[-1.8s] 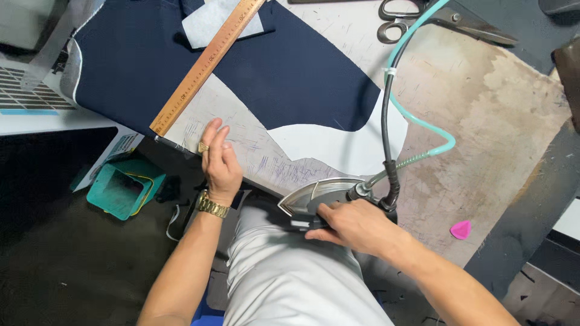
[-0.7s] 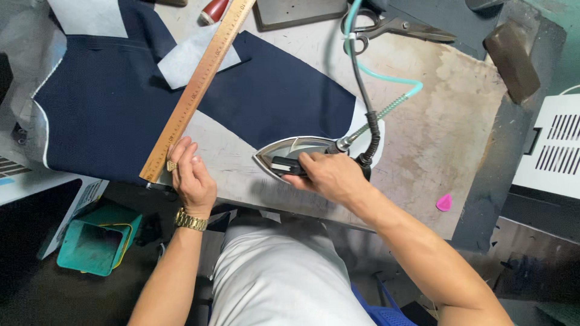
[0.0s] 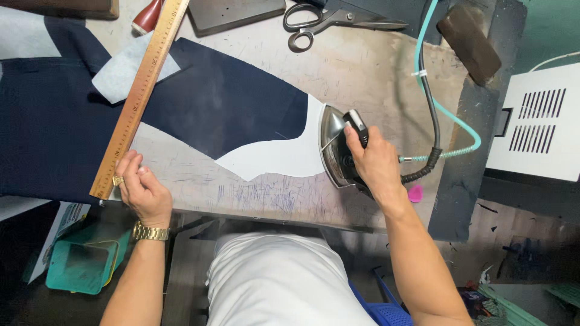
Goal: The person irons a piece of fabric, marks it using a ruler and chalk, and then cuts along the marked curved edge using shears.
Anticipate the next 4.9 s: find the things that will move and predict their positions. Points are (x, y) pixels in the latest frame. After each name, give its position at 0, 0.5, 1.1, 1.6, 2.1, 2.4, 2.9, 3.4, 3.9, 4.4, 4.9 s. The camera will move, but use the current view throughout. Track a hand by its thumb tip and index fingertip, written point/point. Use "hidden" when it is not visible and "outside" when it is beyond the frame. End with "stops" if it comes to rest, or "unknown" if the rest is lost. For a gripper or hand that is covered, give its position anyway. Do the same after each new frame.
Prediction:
steam iron with black handle: (344, 149) (311, 151) (262, 149) (288, 161) (309, 140) (297, 102) (341, 129) (336, 168) (336, 148) (322, 112) (331, 142)
left hand: (142, 168)/(142, 157) (141, 167)/(140, 156) (137, 168)/(138, 155) (136, 169)/(136, 158) (138, 168)/(140, 158) (140, 168)/(141, 158) (140, 167)/(141, 157) (142, 167)/(142, 158) (142, 168)/(142, 159) (145, 167)/(145, 159) (145, 155)/(126, 142)
right hand: (346, 133)/(365, 144) (297, 172)/(316, 156) (237, 171)/(257, 155) (268, 177)/(289, 167) (293, 140)/(317, 137) (280, 84)/(308, 89) (338, 109)/(358, 120) (322, 171)/(344, 171) (327, 140)/(345, 146) (313, 92)/(337, 100) (324, 138)/(349, 137)

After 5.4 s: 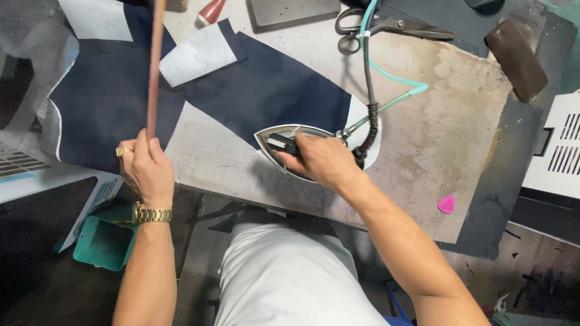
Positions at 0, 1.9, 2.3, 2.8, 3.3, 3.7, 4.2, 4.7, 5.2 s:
steam iron with black handle: (304, 150) (472, 127) stops
wooden ruler: (155, 59) (166, 68) stops
navy fabric piece with white interfacing: (267, 91) (291, 137) (311, 162) (322, 153) (322, 153) (322, 153) (322, 153) (319, 156) (293, 152)
large tailor's shears: (391, 26) (391, 26) (391, 26) (391, 26) (400, 34) (397, 84) (379, 187) (393, 160) (393, 161)
left hand: (154, 141)/(150, 131) (190, 259)/(211, 258) (287, 238)/(291, 245) (326, 109)/(330, 103) (384, 40)/(382, 26) (393, 97)/(387, 97) (363, 184)/(362, 175) (320, 177)/(321, 175) (280, 94)/(280, 93)
right hand: (281, 157)/(303, 152) (397, 115)/(401, 97) (490, 235)/(455, 233) (402, 137)/(396, 129) (383, 139)/(382, 135) (371, 169)/(368, 162) (368, 217)/(377, 203) (388, 192)/(396, 179) (346, 153)/(353, 143)

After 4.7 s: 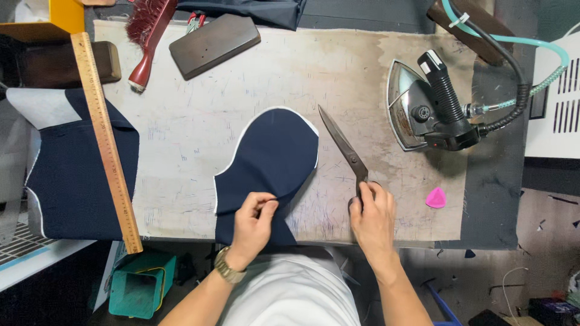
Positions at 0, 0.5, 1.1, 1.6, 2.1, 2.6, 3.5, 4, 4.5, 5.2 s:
navy fabric piece with white interfacing: (263, 181) (238, 184) (236, 167) (244, 168) (233, 161) (249, 154) (242, 171) stops
large tailor's shears: (355, 163) (357, 164) (357, 164) (357, 164) (357, 164) (355, 164) (307, 214) (302, 206) (302, 205) (300, 191)
left hand: (273, 202)/(274, 199) (206, 132)/(205, 132) (285, 159)/(289, 148) (242, 150)/(221, 125) (200, 213)/(203, 193) (268, 212)/(266, 188) (287, 184)/(286, 185) stops
right hand: (356, 199)/(360, 184) (298, 170)/(307, 156) (299, 144)/(306, 128) (297, 145)/(299, 133) (307, 104)/(308, 98) (356, 208)/(363, 197) (301, 242)/(298, 245) (289, 231)/(289, 234) (288, 230)/(292, 234) (283, 215)/(290, 221)

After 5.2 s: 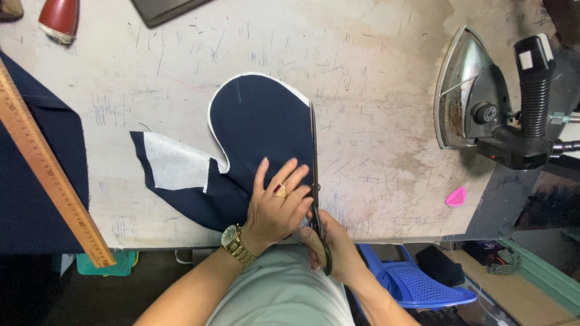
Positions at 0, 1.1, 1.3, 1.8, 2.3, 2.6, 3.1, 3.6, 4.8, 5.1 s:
navy fabric piece with white interfacing: (240, 163) (213, 196) (241, 197) (249, 191) (244, 188) stops
large tailor's shears: (315, 190) (374, 236) (367, 237) (356, 277) (345, 298) (335, 281) (320, 250) (320, 248) (334, 240) (337, 240)
left hand: (311, 197)/(307, 191) (311, 207)/(299, 184) (353, 236)/(362, 215) (258, 210)/(264, 196) (339, 223)/(340, 214) (335, 224)/(341, 212) (336, 224)/(338, 222) stops
right hand: (301, 227)/(305, 229) (378, 282)/(369, 263) (368, 282)/(360, 270) (359, 322)/(353, 320) outside/(334, 310) (339, 322)/(317, 299) (306, 282)/(300, 269) (306, 280)/(300, 272) (320, 268)/(313, 267) (323, 268)/(321, 272)

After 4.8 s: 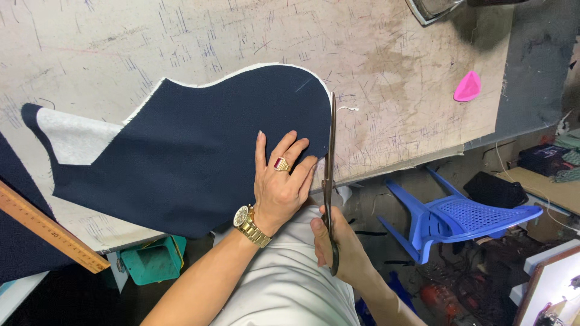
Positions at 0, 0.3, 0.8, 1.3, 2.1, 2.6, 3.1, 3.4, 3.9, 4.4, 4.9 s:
navy fabric piece with white interfacing: (192, 152) (192, 152) (192, 152) (192, 152) (192, 152) (192, 152) (192, 152) (192, 152) (192, 152) (194, 160) (169, 141)
large tailor's shears: (329, 186) (332, 184) (346, 184) (351, 169) (363, 165) (356, 164) (362, 163) (369, 160) (377, 154) (389, 164) (372, 200)
left hand: (313, 163)/(313, 160) (313, 163)/(314, 160) (313, 163)/(315, 160) (312, 162)/(315, 160) (314, 161)/(314, 159) (314, 161)/(315, 160) (314, 162)/(315, 160) (315, 161)/(315, 159) (314, 159)/(314, 159) (145, 183)/(79, 203) (157, 154)/(150, 141)
right hand: (314, 218)/(312, 220) (319, 218)/(322, 223) (338, 220)/(345, 226) (350, 209)/(348, 210) (367, 203)/(364, 206) (356, 201)/(355, 201) (365, 201)/(365, 201) (377, 199)/(380, 202) (389, 192)/(393, 196) (410, 198)/(398, 198) (397, 237)/(382, 234)

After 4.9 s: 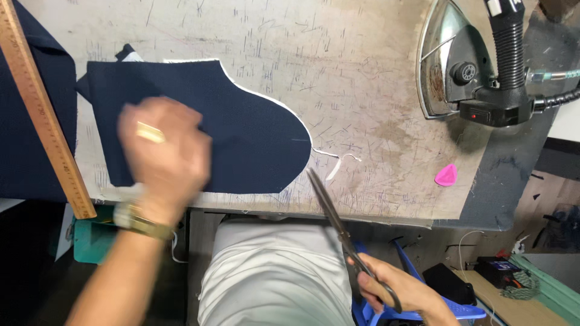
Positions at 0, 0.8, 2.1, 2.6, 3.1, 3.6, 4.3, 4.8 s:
navy fabric piece with white interfacing: (204, 127) (182, 127) (182, 127) (182, 127) (182, 127) (182, 127) (188, 139) (187, 151)
large tailor's shears: (345, 238) (315, 207) (323, 205) (333, 203) (341, 195) (344, 188) (359, 221) (336, 207)
left hand: (197, 131)/(197, 120) (290, 169)/(298, 162) (292, 171)/(298, 163) (292, 170)/(298, 163) (292, 169)/(297, 162) (291, 167)/(296, 163) (298, 201)/(293, 188) (292, 177)/(294, 171)
right hand: (357, 275)/(344, 271) (310, 241)/(306, 236) (319, 238)/(321, 240) (334, 235)/(334, 237) (346, 231)/(346, 231) (349, 222)/(355, 225) (392, 255)/(376, 251) (344, 242)/(342, 239)

